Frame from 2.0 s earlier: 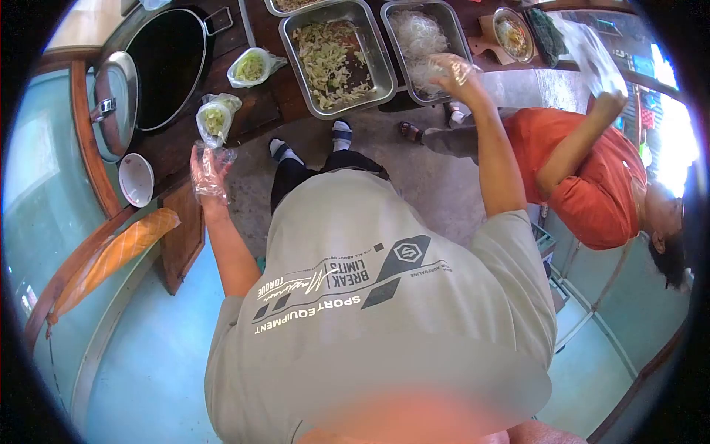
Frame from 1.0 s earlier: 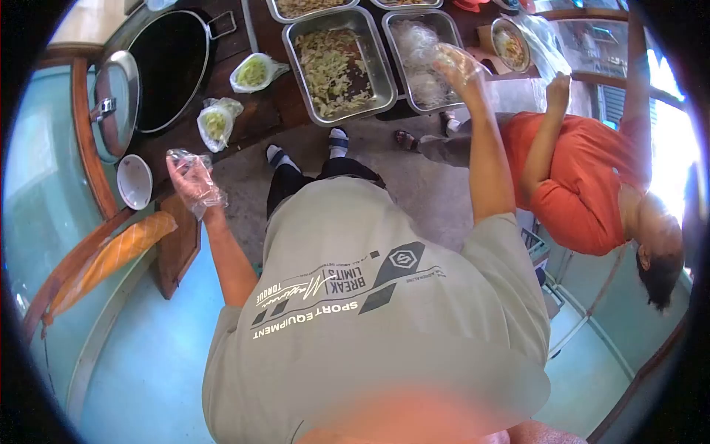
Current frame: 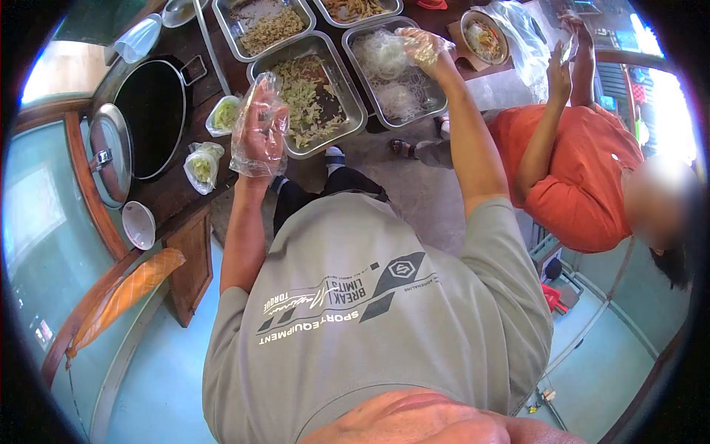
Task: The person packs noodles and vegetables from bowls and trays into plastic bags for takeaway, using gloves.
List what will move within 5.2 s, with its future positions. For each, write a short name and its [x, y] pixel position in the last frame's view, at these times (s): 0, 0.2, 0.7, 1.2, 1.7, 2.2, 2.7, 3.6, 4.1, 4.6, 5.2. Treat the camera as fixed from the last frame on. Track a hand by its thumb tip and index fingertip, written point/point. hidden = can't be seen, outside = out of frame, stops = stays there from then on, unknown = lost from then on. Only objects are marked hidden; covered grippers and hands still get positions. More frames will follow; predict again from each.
handful of white noodles: hidden hidden hidden hidden [380, 48] [389, 52] [376, 49] [389, 53] [393, 45] [384, 49] [403, 46]
left hand: [288, 111]/[265, 83] [291, 110]/[272, 82] [292, 115]/[285, 86] [341, 64]/[346, 41] [346, 62]/[345, 40] [375, 41]/[379, 35] [366, 40]/[363, 39] [374, 41]/[375, 38] [366, 44]/[366, 41] [362, 41]/[362, 40] [404, 60]/[407, 42]
right hand: [402, 47]/[398, 35] [396, 48]/[395, 38] [407, 74]/[408, 64] [398, 54]/[401, 44] [389, 52]/[395, 44] [406, 40]/[403, 36] [386, 59]/[387, 38] [401, 47]/[404, 37] [413, 44]/[410, 32] [398, 56]/[392, 35] [401, 47]/[402, 38]

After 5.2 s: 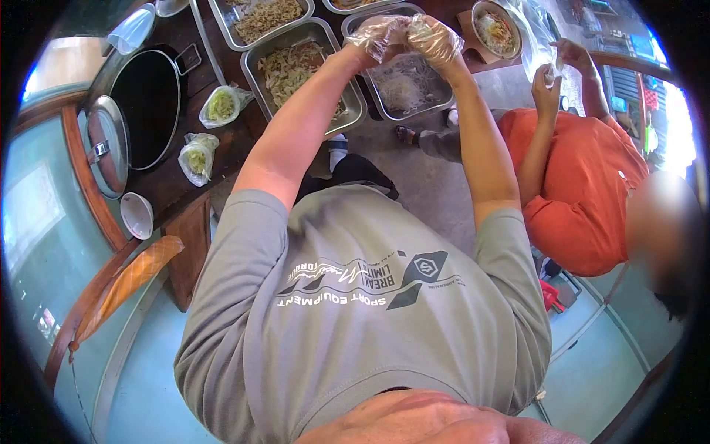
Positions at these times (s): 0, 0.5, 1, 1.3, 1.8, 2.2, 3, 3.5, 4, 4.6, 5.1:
handful of white noodles: [407, 36] [412, 39] [409, 41] [409, 44] [420, 39] [405, 37] outside outside outside [334, 4] [239, 34]
left hand: [408, 50]/[412, 31] [396, 37]/[401, 34] [390, 39]/[395, 34] [387, 38]/[393, 34] [385, 41]/[383, 35] [373, 41]/[377, 23] [394, 33]/[397, 24] [376, 20]/[371, 21] [378, 23]/[370, 19] [242, 58]/[247, 34] [158, 109]/[162, 73]
right hand: [405, 36]/[406, 27] [418, 45]/[420, 38] [404, 46]/[405, 39] [416, 50]/[413, 43] [450, 38]/[431, 31] [419, 38]/[418, 26] outside [532, 6]/outside unknown

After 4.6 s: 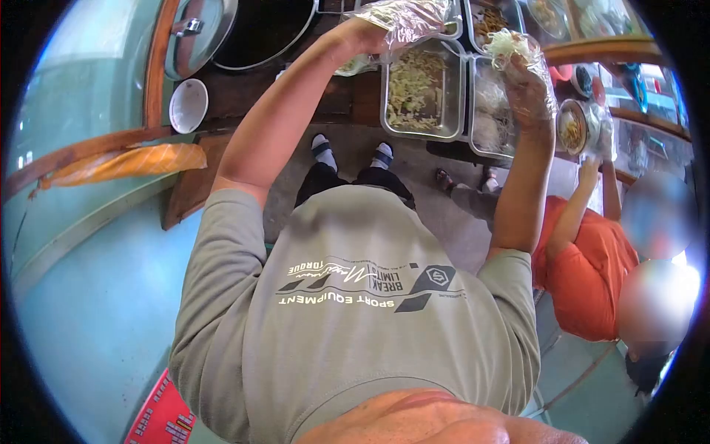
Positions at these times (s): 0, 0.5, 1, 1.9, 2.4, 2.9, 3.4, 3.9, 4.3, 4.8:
plastic bag of vegetables: [293, 88] [293, 88] [293, 88] [280, 90] [280, 90] [278, 90] [280, 90] [286, 90] stops
handful of white noodles: [505, 47] [440, 17] [313, 45] [278, 83] [274, 90] [279, 86] [285, 90] stops
left hand: [413, 33]/[426, 19] [345, 11]/outside [269, 105]/[251, 90] [275, 100]/[275, 97] [268, 99]/[267, 97] [265, 101]/[263, 99] [270, 103]/[264, 97] [273, 102]/[271, 97] [267, 102]/[264, 98] [233, 103]/[227, 90]
right hand: [521, 63]/[515, 43] [457, 36]/[444, 16] [316, 49]/[312, 33] [281, 88]/[279, 77] [283, 94]/[272, 87] [287, 86]/[290, 77] [284, 88]/[281, 83] [294, 89]/[290, 83] [294, 94]/[292, 87] [495, 102]/[501, 90]

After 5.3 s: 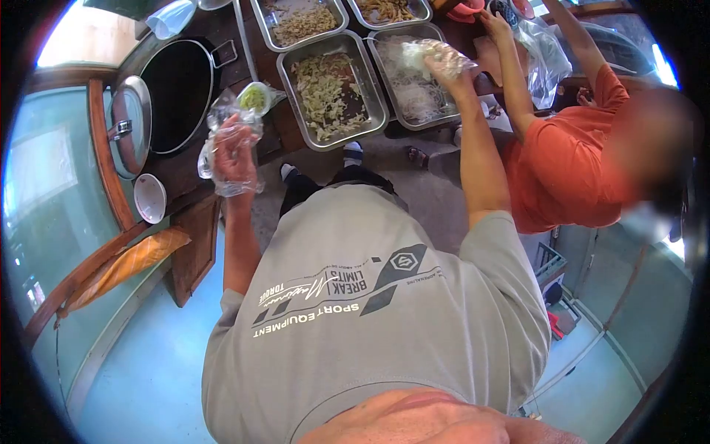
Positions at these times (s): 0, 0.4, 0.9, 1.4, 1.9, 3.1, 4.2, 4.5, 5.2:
handful of white noodles: [414, 55] [416, 57] [418, 60] [408, 56] [413, 53] [408, 52] [474, 54] [502, 41] [438, 31]
left hand: [246, 136]/[244, 125] [352, 78]/[353, 54] [414, 53]/[412, 49] [395, 43]/[393, 44] [399, 45]/[398, 39] [396, 48]/[393, 47] [410, 55]/[407, 57] [412, 58]/[413, 53] [335, 39]/[346, 30]
right hand: [422, 59]/[419, 48] [418, 60]/[419, 47] [423, 60]/[424, 55] [424, 58]/[426, 47] [425, 58]/[429, 47] [417, 62]/[418, 47] [485, 51]/[472, 41] [523, 37]/[504, 23] [450, 26]/[434, 17]

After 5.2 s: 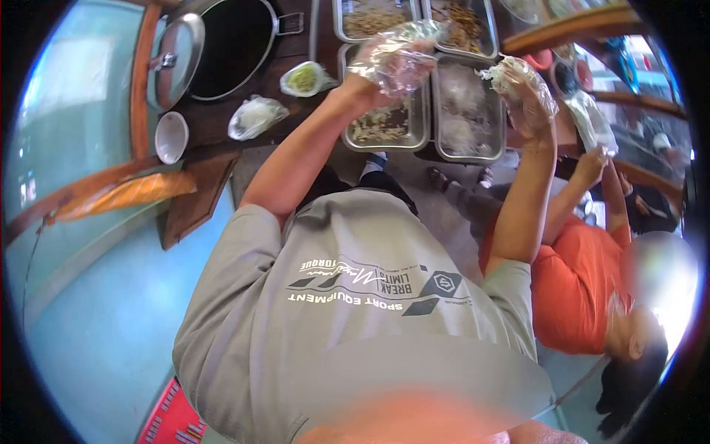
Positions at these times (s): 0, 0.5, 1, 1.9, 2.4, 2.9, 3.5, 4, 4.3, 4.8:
plastic bag of vegetables: [304, 79] [303, 79] [301, 78] [295, 83] [291, 82] [293, 82] [275, 84] [275, 84] [270, 86] [294, 84]
handful of white noodles: [503, 77] [324, 73] [311, 74] [308, 81] [307, 80] [307, 80] [307, 80] [307, 80] hidden hidden
left hand: [408, 52]/[420, 46] [286, 78]/[278, 73] [282, 73]/[283, 76] [274, 74]/[277, 76] [269, 75]/[271, 77] [265, 72]/[267, 72] [232, 114]/[231, 106] [231, 117]/[232, 114] [247, 84]/[246, 72] [279, 75]/[282, 63]
right hand: [516, 78]/[503, 63] [309, 70]/[305, 62] [296, 78]/[300, 64] [294, 85]/[297, 79] [296, 76]/[308, 66] [305, 69]/[312, 60] [259, 131]/[249, 123] [267, 115]/[267, 109] [282, 86]/[292, 73] [306, 83]/[315, 80]

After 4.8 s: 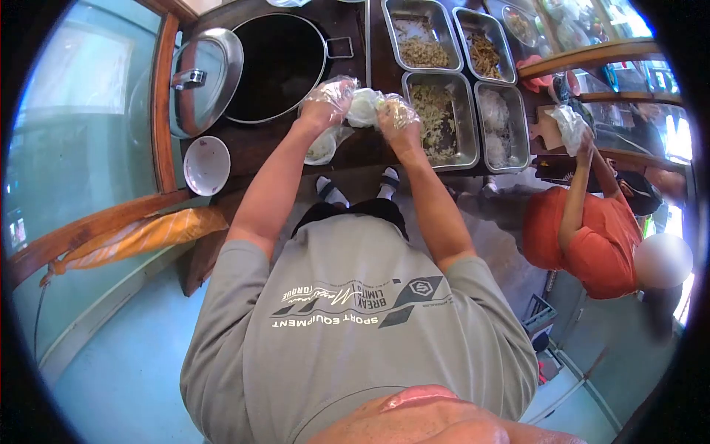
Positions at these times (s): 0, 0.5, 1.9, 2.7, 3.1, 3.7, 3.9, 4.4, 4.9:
handful of shredded chicken: hidden hidden hidden [418, 55] [432, 44] [334, 119] [314, 143] stops
left hand: [349, 98]/[347, 87] [352, 99]/[349, 89] [301, 173]/[272, 169] [308, 170]/[278, 168] [309, 164]/[283, 157] [307, 159]/[303, 156] [309, 161]/[306, 158] [309, 160]/[302, 155] [301, 162]/[301, 157]
right hand: [380, 108]/[385, 105] [385, 118]/[381, 116] [422, 55]/[416, 45] [425, 59]/[416, 50] [435, 47]/[429, 42] [333, 122]/[323, 114] [320, 139]/[313, 129] [323, 142]/[314, 134] [397, 67]/[386, 61]

